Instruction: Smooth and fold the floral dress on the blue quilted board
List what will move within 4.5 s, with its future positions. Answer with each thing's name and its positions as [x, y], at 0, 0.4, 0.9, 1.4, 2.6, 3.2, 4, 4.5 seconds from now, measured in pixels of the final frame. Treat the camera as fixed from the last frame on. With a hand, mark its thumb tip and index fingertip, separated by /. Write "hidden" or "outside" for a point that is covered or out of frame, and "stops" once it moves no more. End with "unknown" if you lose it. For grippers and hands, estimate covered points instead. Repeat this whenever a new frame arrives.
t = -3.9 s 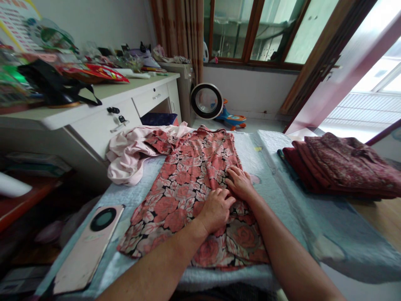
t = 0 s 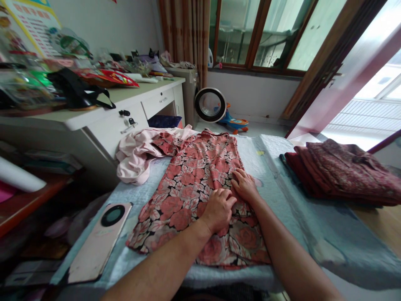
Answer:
red floral dress: [200, 191] [200, 191] [200, 190] [202, 189] [205, 186] [203, 184] [200, 191] [192, 192]
left hand: [230, 208]/[235, 202] [230, 209]/[232, 202] [229, 215]/[233, 206] [228, 216]/[231, 210] [226, 178]/[225, 169] [181, 169]/[182, 163] [167, 192]/[164, 192] [152, 212]/[148, 214]
right hand: [233, 179]/[232, 172] [232, 180]/[232, 172] [234, 178]/[233, 172] [229, 176]/[228, 171] [231, 166]/[231, 161] [230, 167]/[227, 164] [231, 167]/[228, 164] [214, 185]/[210, 183]

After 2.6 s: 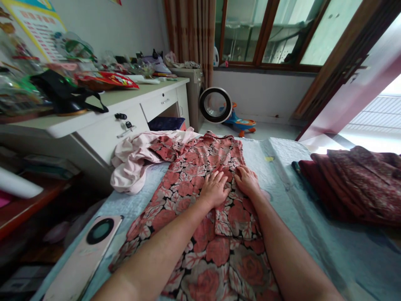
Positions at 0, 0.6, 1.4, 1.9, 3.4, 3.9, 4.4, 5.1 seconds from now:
red floral dress: [204, 199] [201, 196] [197, 205] [186, 210] [205, 202] [203, 201] [201, 201] [201, 204]
left hand: [229, 189]/[228, 178] [179, 177]/[180, 170] [161, 204]/[159, 203] [142, 228]/[137, 231] [172, 181]/[175, 176] [180, 170]/[181, 168] [178, 170]/[179, 165] [179, 177]/[183, 169]
right hand: [235, 174]/[235, 168] [234, 175]/[230, 172] [234, 176]/[232, 171] [213, 200]/[209, 195] [175, 228]/[177, 208] [175, 227]/[173, 229] [172, 239]/[174, 216] [171, 253]/[174, 216]

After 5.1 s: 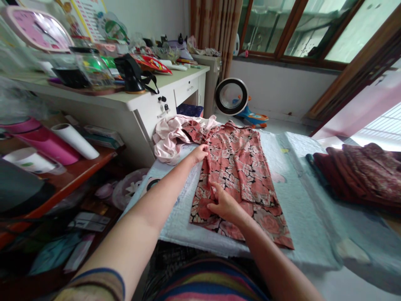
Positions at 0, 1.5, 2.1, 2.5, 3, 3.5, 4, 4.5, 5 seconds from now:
red floral dress: [234, 175] [239, 175] [241, 175] [240, 175] [239, 175] [239, 174] [240, 175] [247, 176] [246, 177]
left hand: [208, 156]/[211, 150] [227, 155]/[232, 152] [232, 164]/[233, 155] [237, 193]/[233, 175] [237, 195]/[234, 179] [257, 202]/[262, 190] [263, 197]/[264, 187] [249, 174]/[245, 169] [252, 178]/[248, 167]
right hand: [210, 206]/[209, 184] [220, 215]/[213, 207] [225, 222]/[217, 210] [268, 193]/[266, 186] [268, 194]/[270, 190] [273, 194]/[270, 187] [270, 197]/[266, 186] [272, 194]/[267, 187] [271, 193]/[266, 188]

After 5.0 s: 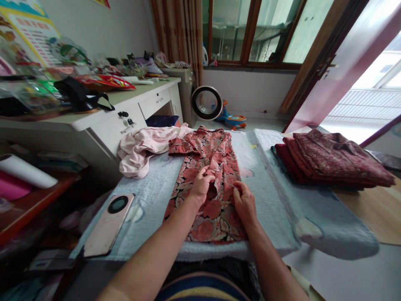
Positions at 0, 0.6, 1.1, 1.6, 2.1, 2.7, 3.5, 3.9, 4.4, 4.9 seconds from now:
left hand: [215, 178]/[213, 167] [230, 209]/[231, 196] [226, 211]/[228, 197] [225, 211]/[225, 198] [217, 202]/[218, 197] [213, 203]/[215, 201] [212, 204]/[214, 199] [185, 195]/[188, 185] [186, 190]/[188, 183] [179, 148]/[169, 144]
right hand: [236, 189]/[232, 184] [242, 186]/[242, 181] [242, 193]/[236, 192] [242, 193]/[236, 192] [254, 193]/[249, 188] [243, 193]/[239, 192] [235, 193]/[232, 193] [234, 194]/[232, 193] [234, 194]/[232, 194] [203, 159]/[201, 158]

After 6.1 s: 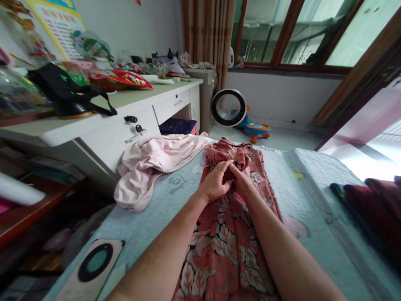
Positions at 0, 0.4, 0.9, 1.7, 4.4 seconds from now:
left hand: [230, 180]/[234, 160] [207, 170]/[209, 163] [211, 150]/[213, 149] [222, 154]/[222, 148] [226, 159]/[222, 154]
right hand: [231, 164]/[233, 156] [234, 162]/[236, 157] [240, 158]/[241, 154] [246, 166]/[249, 160] [297, 170]/[293, 164]

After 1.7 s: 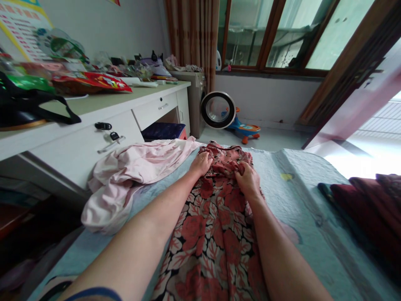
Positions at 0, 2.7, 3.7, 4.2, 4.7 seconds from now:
red floral dress: [216, 216] [219, 219] [221, 223] stops
left hand: [211, 159]/[211, 152] [215, 164]/[211, 159] stops
right hand: [236, 170]/[238, 164] [286, 172]/[282, 166] [274, 196]/[271, 190] [292, 187]/[293, 187] [303, 199]/[295, 187]

